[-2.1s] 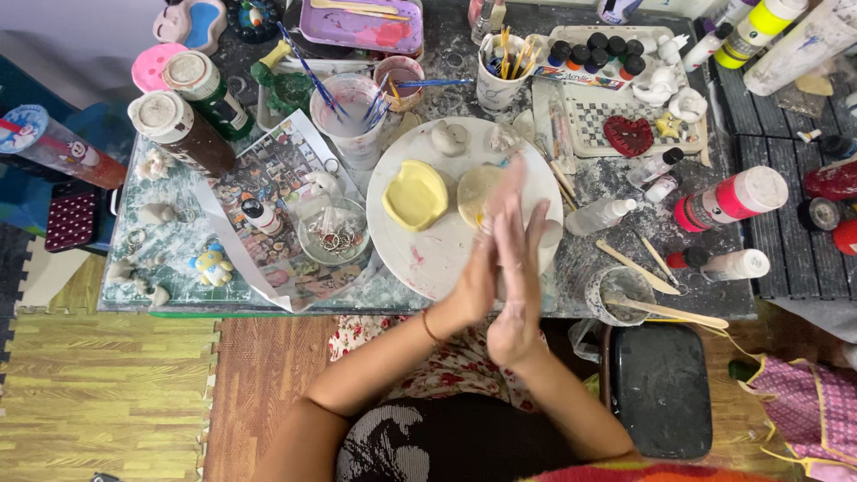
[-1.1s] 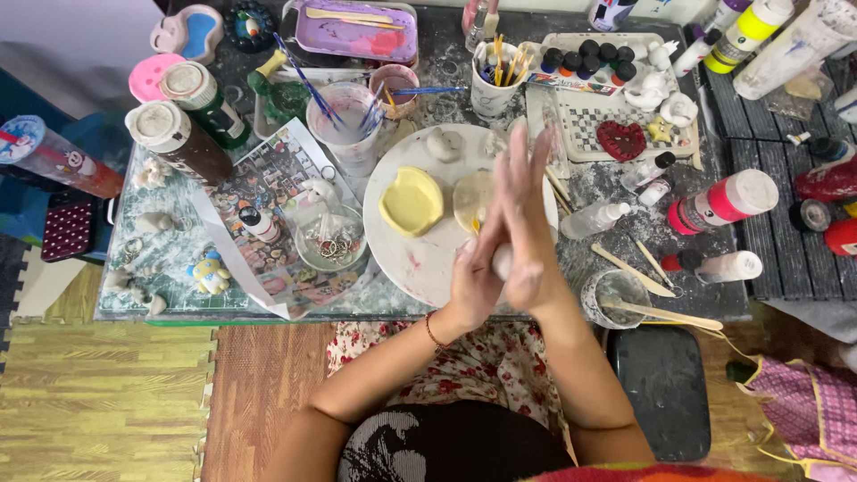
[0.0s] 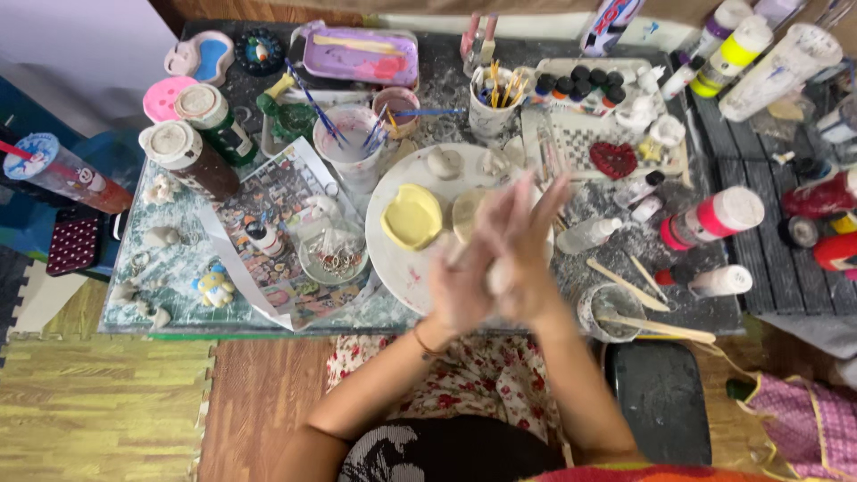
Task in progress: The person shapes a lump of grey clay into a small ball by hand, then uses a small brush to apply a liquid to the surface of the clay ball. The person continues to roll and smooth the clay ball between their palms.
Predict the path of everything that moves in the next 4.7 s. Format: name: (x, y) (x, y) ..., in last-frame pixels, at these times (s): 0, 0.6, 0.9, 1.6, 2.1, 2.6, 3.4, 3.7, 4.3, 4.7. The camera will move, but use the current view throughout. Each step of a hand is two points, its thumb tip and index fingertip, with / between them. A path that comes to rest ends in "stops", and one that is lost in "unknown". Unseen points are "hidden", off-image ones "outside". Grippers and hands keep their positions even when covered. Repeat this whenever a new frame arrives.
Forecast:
grey clay ball: (499, 277) (506, 282) (509, 284) (496, 291) (497, 279) (501, 282) hidden hidden hidden (473, 286)
left hand: (444, 245)/(495, 210) (449, 233)/(495, 184) (469, 251)/(512, 201) (476, 245)/(519, 187) (464, 240)/(508, 185) (471, 247)/(512, 202) (453, 245)/(489, 188) (440, 243)/(482, 186) (447, 225)/(479, 166) (446, 245)/(472, 160)
right hand: (501, 288)/(476, 199) (462, 365)/(471, 277) (517, 307)/(526, 207) (552, 264)/(554, 244) (508, 326)/(504, 235) (516, 303)/(513, 206) (478, 342)/(463, 259) (469, 330)/(445, 252) (489, 341)/(466, 233) (511, 338)/(494, 239)

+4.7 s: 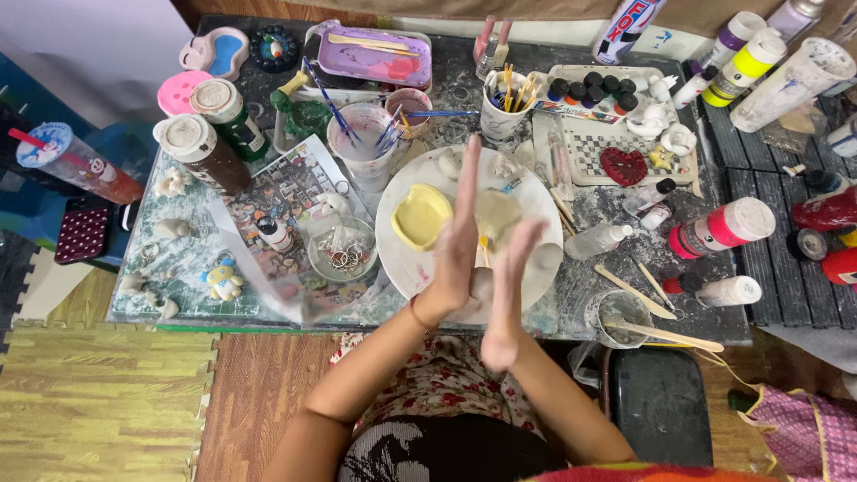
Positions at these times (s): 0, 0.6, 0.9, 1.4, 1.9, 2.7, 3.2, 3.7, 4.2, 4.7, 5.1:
grey clay ball: (482, 284) hidden hidden hidden (516, 282) (507, 293) (524, 296) (457, 256) (490, 288) (503, 298) (501, 296)
small yellow-tipped brush: (486, 254) (486, 254) (486, 254) (486, 254) (486, 254) (486, 254) (486, 254) (486, 254) (568, 276) (558, 307) (562, 314)
left hand: (456, 242)/(483, 157) (479, 230)/(512, 169) (449, 237)/(495, 169) (449, 244)/(501, 182) (467, 274)/(531, 215) (491, 249)/(518, 190) (519, 269)/(543, 262) (479, 270)/(475, 244) (513, 298)/(510, 282) (528, 315)/(522, 289) (528, 312)/(522, 288)
right hand: (519, 336)/(504, 237) (493, 334)/(477, 262) (498, 325)/(480, 245) (505, 323)/(473, 252) (580, 287)/(563, 176) (561, 308)/(500, 225) (563, 307)/(566, 218) (483, 286)/(509, 272) (578, 303)/(582, 291) (587, 337)/(589, 324) (593, 339)/(597, 324)

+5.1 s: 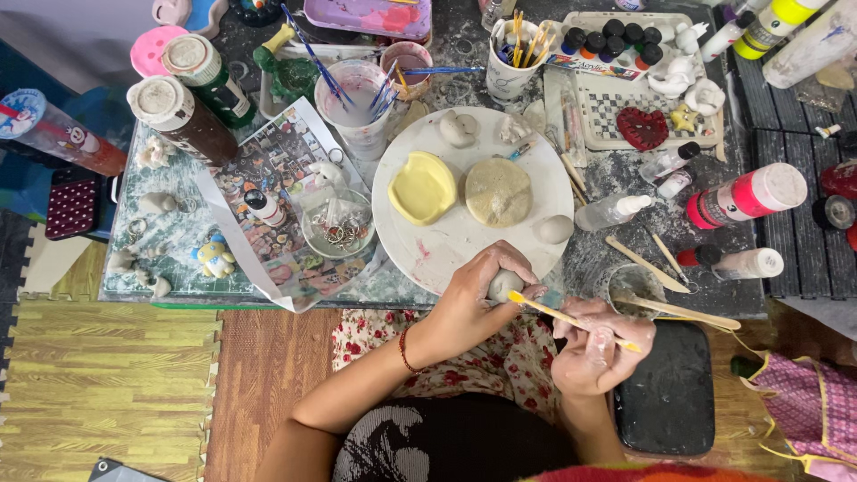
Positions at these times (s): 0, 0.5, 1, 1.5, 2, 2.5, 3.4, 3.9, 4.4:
small yellow-tipped brush: (574, 321) (559, 319) (569, 322) (560, 301) (556, 291) (551, 287) (468, 243) (468, 243) hidden
left hand: (534, 301)/(527, 277) (535, 298)/(524, 274) (532, 297)/(526, 272) (520, 292)/(521, 268) (520, 291)/(518, 264) (521, 289)/(519, 261) (481, 286)/(508, 210) (486, 253)/(504, 175) (452, 248)/(474, 158)
right hand: (602, 330)/(607, 315) (588, 332)/(596, 314) (598, 332)/(603, 313) (594, 315)/(593, 296) (592, 301)/(588, 288) (586, 294)/(580, 289) (582, 265)/(572, 185) (528, 251)/(513, 169) (523, 263)/(510, 177)

